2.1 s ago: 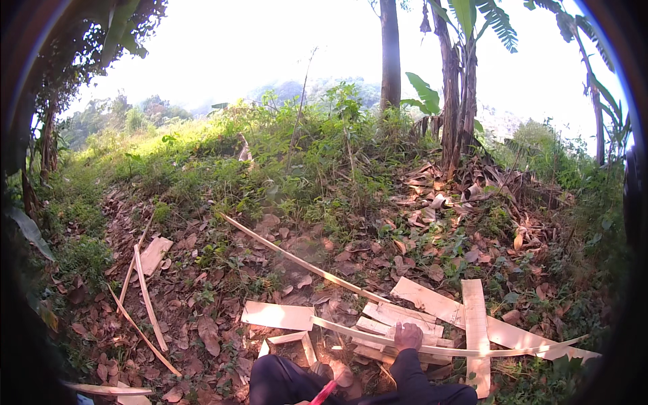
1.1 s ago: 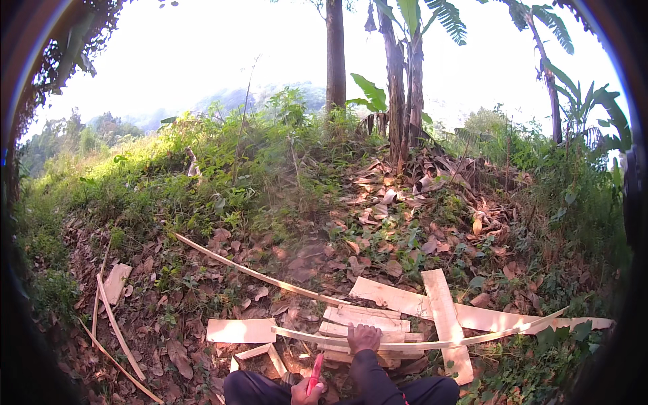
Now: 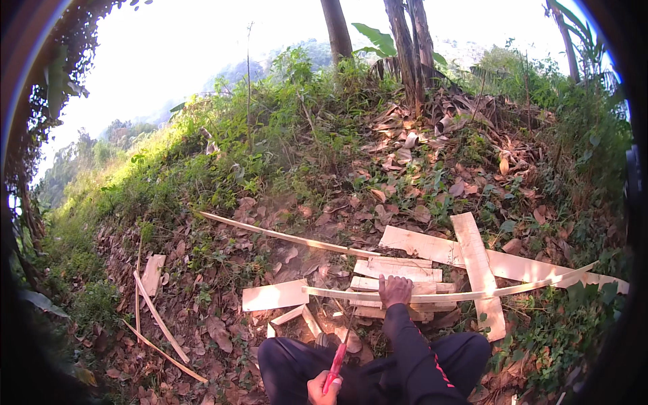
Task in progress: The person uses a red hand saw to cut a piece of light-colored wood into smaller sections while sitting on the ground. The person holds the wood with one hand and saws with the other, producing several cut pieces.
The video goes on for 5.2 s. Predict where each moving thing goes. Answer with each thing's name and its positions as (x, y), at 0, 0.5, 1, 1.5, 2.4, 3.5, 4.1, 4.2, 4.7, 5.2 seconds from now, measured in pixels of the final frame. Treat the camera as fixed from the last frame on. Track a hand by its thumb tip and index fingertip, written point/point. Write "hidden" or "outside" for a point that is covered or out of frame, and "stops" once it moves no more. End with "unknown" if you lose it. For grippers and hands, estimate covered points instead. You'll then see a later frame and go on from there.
red-handled hand saw: (344, 341) (352, 321) (363, 313) (371, 301) (380, 287) (384, 253) (287, 266) (285, 271) (329, 284) (358, 274)
long thin wooden strip: (451, 297) (439, 280) (442, 277) (443, 277) (446, 275) (447, 269) (420, 274) (418, 277) (415, 280) (419, 272)
left hand: (339, 372)/(343, 373) (339, 362)/(343, 362) (351, 353)/(354, 352) (363, 338)/(365, 341) (374, 318)/(376, 321) (380, 250)/(383, 257) (287, 305)/(288, 301) (285, 311)/(286, 306) (322, 324)/(322, 320) (346, 309)/(351, 308)
right hand: (383, 273)/(392, 280) (386, 257)/(394, 266) (388, 256)/(395, 265) (389, 256)/(396, 264) (395, 253)/(398, 263) (395, 251)/(398, 257) (393, 279)/(395, 274) (390, 281)/(392, 277) (392, 274)/(396, 272) (394, 252)/(401, 263)

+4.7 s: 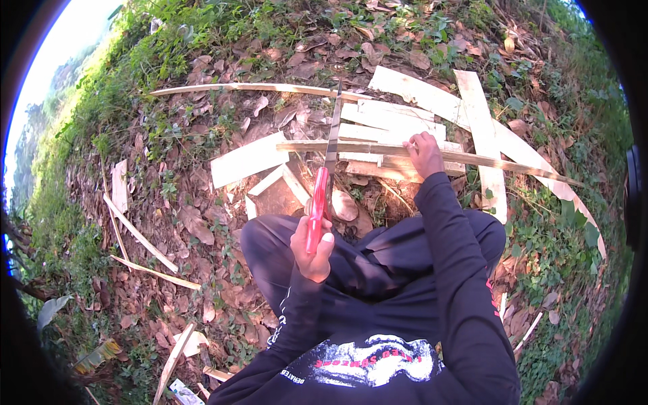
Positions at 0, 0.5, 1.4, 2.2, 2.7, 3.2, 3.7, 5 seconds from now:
red-handled hand saw: (330, 162) (370, 141) (370, 140) (392, 118) (398, 122) (381, 35) (254, 117) (242, 141)
long thin wooden strip: (437, 155) (436, 145) (435, 147) (443, 142) (448, 142) (446, 138) (421, 137) (430, 135)
left hand: (328, 234)/(324, 224) (357, 200)/(360, 196) (354, 187)/(360, 189) (384, 159)/(388, 165) (384, 161)/(388, 165) (296, 39)/(317, 58) (237, 117)/(226, 116) (325, 136)/(315, 126)
right hand: (407, 142)/(412, 141) (406, 113)/(411, 128) (406, 124)/(418, 129) (408, 120)/(415, 131) (406, 123)/(414, 125) (391, 134)/(402, 117) (393, 117)/(400, 125) (389, 120)/(397, 120)

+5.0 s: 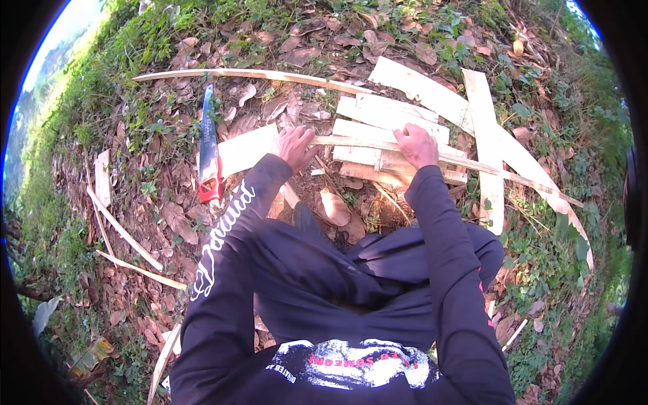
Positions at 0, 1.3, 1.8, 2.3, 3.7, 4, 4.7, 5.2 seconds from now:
long thin wooden strip: (440, 156) (471, 179) (472, 167) (492, 173) (504, 169) stops
short wooden stick: hidden hidden hidden (414, 213) (487, 236) (474, 240) (469, 245) (423, 237)
left hand: (321, 149)/(309, 136) (394, 261)/(382, 235) (399, 231)/(374, 206) (406, 233)/(365, 231) (445, 288)/(435, 272) (435, 285)/(433, 273) (430, 290)/(430, 276) (401, 278)/(399, 265)
right hand: (395, 134)/(403, 133) (486, 248)/(501, 226) (491, 230)/(503, 212) (469, 199)/(481, 191) (508, 205)/(499, 205) (504, 211)/(494, 206) (497, 223)/(490, 220) (442, 224)/(443, 212)

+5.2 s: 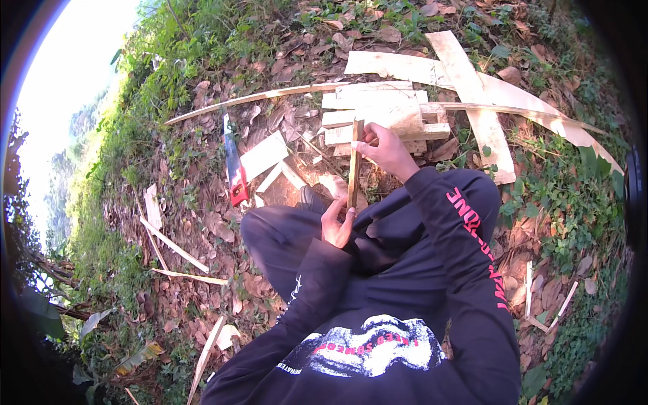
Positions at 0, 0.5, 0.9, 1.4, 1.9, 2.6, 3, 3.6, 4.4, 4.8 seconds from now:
short wooden stick: (354, 165) (356, 169) (350, 170) (352, 168) (350, 171) (353, 170) (349, 168) (316, 165) (301, 175) (301, 174)
left hand: (352, 210)/(350, 199) (358, 208)/(348, 194) (351, 209)/(344, 195) (349, 210)/(350, 195) (354, 207)/(350, 199) (354, 204)/(342, 198) (340, 200)/(329, 196) (284, 185)/(280, 177) (267, 193)/(269, 182) (268, 194)/(269, 181)
right hand: (354, 145)/(362, 138) (354, 147)/(359, 138) (354, 147)/(356, 136) (350, 151)/(353, 137) (349, 150)/(357, 144) (356, 145)/(357, 134) (363, 139)/(365, 128) (352, 144)/(351, 148) (346, 150)/(346, 150) (347, 151)/(345, 149)

